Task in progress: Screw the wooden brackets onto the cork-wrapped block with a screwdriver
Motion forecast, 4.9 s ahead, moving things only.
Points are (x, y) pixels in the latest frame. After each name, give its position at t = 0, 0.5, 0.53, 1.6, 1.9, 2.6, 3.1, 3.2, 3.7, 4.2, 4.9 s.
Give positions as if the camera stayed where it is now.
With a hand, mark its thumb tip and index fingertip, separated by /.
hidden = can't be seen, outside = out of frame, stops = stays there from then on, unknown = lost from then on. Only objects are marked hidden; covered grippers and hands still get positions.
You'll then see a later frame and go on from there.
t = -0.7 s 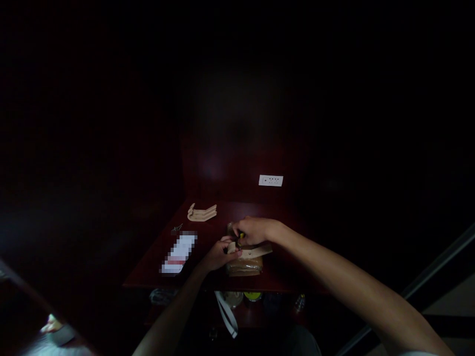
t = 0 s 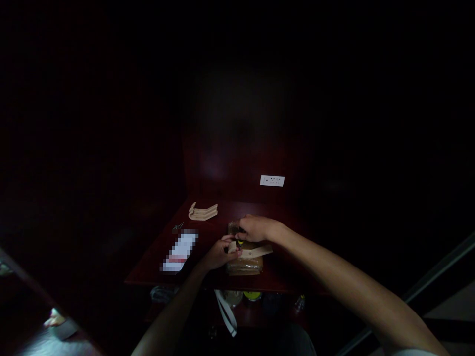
right hand: (239, 239)/(240, 235) (241, 240)/(241, 237) (241, 240)/(241, 237) (242, 242)/(245, 243) (240, 243)/(238, 235) (240, 242)/(239, 233) (238, 240)/(239, 235) (238, 242)/(236, 234) (239, 240)/(239, 233) (239, 239)/(240, 236) (242, 240)/(244, 235)

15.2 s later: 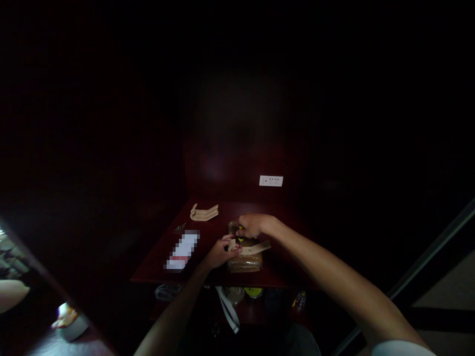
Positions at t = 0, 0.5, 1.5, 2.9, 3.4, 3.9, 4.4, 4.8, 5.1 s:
right hand: (239, 238)/(244, 237) (239, 238)/(238, 232) stops

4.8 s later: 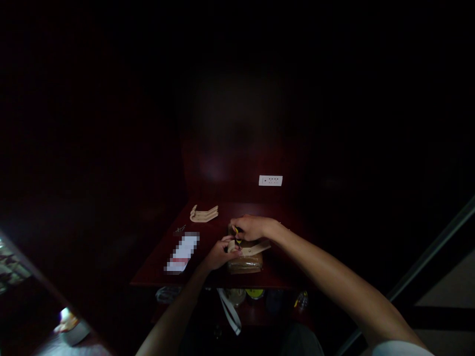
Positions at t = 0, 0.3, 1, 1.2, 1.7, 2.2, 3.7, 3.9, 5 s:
right hand: (238, 238)/(235, 233) (237, 237)/(237, 231) (236, 231)/(236, 230) (236, 228)/(231, 225) (242, 227)/(233, 220) (245, 230)/(236, 223) (243, 230)/(235, 225) (241, 231)/(234, 226) (243, 228)/(237, 222)

